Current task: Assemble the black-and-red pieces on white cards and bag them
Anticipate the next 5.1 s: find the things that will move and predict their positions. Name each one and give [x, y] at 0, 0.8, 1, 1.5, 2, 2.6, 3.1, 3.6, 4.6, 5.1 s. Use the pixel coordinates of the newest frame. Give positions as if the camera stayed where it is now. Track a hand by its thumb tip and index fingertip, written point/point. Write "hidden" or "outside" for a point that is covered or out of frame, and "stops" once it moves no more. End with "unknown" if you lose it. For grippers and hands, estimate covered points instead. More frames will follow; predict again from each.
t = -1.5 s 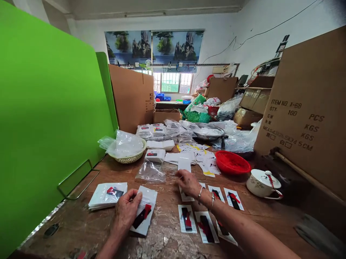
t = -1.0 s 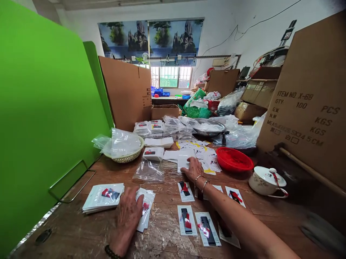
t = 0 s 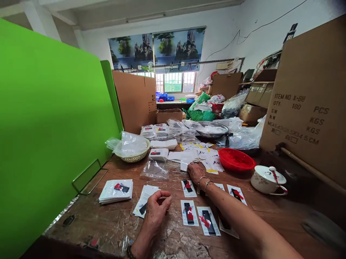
small white-backed plastic bag: [185, 164] [162, 192] [159, 203] [159, 202] [167, 209] [170, 212] [171, 219] [171, 217] [174, 188] [178, 185]
left hand: [172, 197]/[169, 196] [165, 198]/[165, 202] [162, 203]/[160, 210] [159, 210]/[156, 221] [167, 211]/[167, 226] [169, 214]/[170, 228] [166, 207]/[169, 202] [164, 204]/[168, 196] [186, 182]/[184, 185] [186, 179]/[185, 182]
right hand: [190, 169]/[188, 173] [168, 198]/[169, 203] [166, 202]/[167, 208] [166, 210]/[164, 217] [173, 215]/[166, 197] [179, 209]/[173, 207] [178, 211]/[178, 211] [167, 214]/[177, 205] [196, 179]/[193, 179] [190, 177]/[191, 177]

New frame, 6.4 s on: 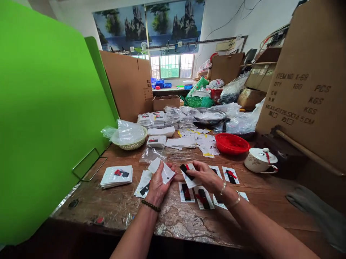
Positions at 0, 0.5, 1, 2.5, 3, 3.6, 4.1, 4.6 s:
small white-backed plastic bag: [162, 170] [163, 175] [165, 179] [163, 191] [155, 195] stops
white card with black-and-red piece: [189, 173] [178, 197] [178, 196] [174, 203] [165, 205] [162, 203] [158, 202] [157, 200]
left hand: [163, 162]/[166, 164] [164, 165]/[166, 169] [169, 170]/[171, 171] [154, 181]/[152, 175] [157, 184]/[158, 181] [157, 184]/[159, 182] [154, 183]/[158, 181] [153, 184]/[158, 181]
right hand: [185, 170]/[185, 169] [175, 190]/[178, 186] [175, 192]/[181, 180] [171, 196]/[179, 200] [163, 202]/[167, 197] [164, 200]/[172, 192] [163, 200]/[172, 192] [160, 195]/[162, 196]

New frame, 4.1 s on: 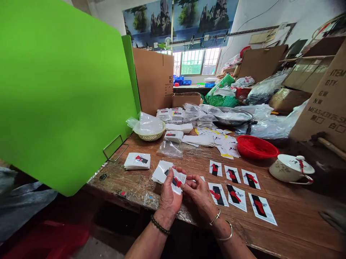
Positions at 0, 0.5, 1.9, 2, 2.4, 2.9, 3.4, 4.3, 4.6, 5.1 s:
small white-backed plastic bag: [173, 179] [173, 178] [175, 187] [175, 189] [170, 202] [163, 195] [166, 167] [166, 163] [163, 170] [163, 170]
white card with black-and-red piece: [176, 182] [175, 181] [175, 188] [175, 189] [170, 204] [163, 196] [165, 168] [166, 165] [165, 167] [164, 170]
small white-backed plastic bag: hidden hidden hidden hidden hidden hidden hidden [189, 131] [180, 157] [178, 183]
left hand: [172, 167]/[175, 167] [170, 168]/[174, 168] [170, 184]/[170, 184] [171, 187]/[171, 185] [173, 194]/[170, 195] [165, 179]/[163, 185] [166, 170]/[163, 160] [168, 168]/[165, 159] [176, 157]/[171, 152] [176, 185]/[179, 185]
right hand: [179, 183]/[187, 179] [177, 178]/[177, 181] [184, 182]/[184, 187] [183, 183]/[184, 188] [178, 184]/[182, 193] [172, 180]/[173, 183] [199, 152]/[196, 151] [195, 133]/[192, 135] [185, 152]/[187, 158] [184, 173]/[185, 177]

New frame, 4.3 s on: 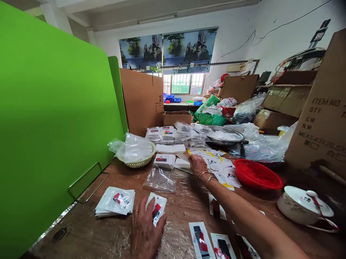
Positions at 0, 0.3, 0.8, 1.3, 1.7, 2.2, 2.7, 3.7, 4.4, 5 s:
small white-backed plastic bag: [156, 208] [151, 234] stops
white card with black-and-red piece: [156, 209] [156, 214] [155, 225] stops
small white-backed plastic bag: [184, 158] [174, 201] outside [178, 242] [176, 246] [182, 239] [176, 228] outside [187, 252] [189, 253]
left hand: [159, 213]/[156, 199] [170, 205]/[163, 192] outside outside outside outside [173, 257]/outside [171, 245]/[170, 241] [194, 234]/[197, 237] [198, 234]/[200, 239]
right hand: [191, 160]/[188, 162] [181, 195]/[184, 201] [183, 244]/[183, 249] outside outside outside [179, 253]/[172, 249] outside/[176, 256] [212, 227]/[206, 225] [211, 225]/[207, 226]

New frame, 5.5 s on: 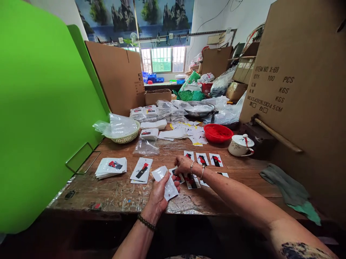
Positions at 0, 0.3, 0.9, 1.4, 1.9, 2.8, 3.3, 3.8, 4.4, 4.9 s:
small white-backed plastic bag: [165, 182] [161, 182] [136, 184] [134, 184] [137, 183] [149, 177] [151, 179] [154, 177] stops
white card with black-and-red piece: [177, 176] [177, 176] [156, 193] [155, 198] [154, 192] [161, 183] [158, 182] [156, 178] stops
left hand: [170, 172]/[172, 174] [164, 173]/[166, 174] [134, 172]/[138, 172] [132, 173]/[134, 172] [136, 171]/[138, 171] [150, 167]/[152, 167] [147, 167]/[152, 168] [145, 165]/[149, 166] [150, 165]/[153, 166] [146, 166]/[152, 167]
right hand: [178, 175]/[175, 168] [176, 175]/[177, 170] [159, 191]/[161, 189] [158, 197]/[160, 193] [158, 193]/[162, 188] [161, 185]/[165, 185] [161, 182]/[165, 183] [167, 180]/[171, 177] [162, 181]/[166, 179] [161, 180]/[168, 178]

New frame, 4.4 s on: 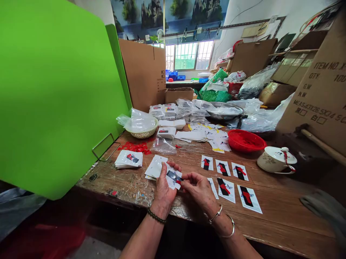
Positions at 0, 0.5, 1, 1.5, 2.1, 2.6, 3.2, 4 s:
small white-backed plastic bag: [170, 176] [169, 177] [175, 178] [180, 181] [169, 185] [157, 169] [158, 173] [158, 173]
white card with black-and-red piece: [174, 178] [172, 178] [176, 179] [180, 180] [169, 185] [157, 170] [158, 173] [158, 173]
bunch of small red pieces: [135, 147] [135, 147] [135, 147] [135, 147] [135, 147] [135, 147] [135, 147] [103, 133]
right hand: [178, 180]/[181, 180] [177, 180]/[183, 178] [177, 178]/[180, 181] [183, 179]/[188, 182] [171, 175]/[177, 178] [175, 149]/[172, 149] [180, 145]/[180, 147] [140, 145]/[143, 144]

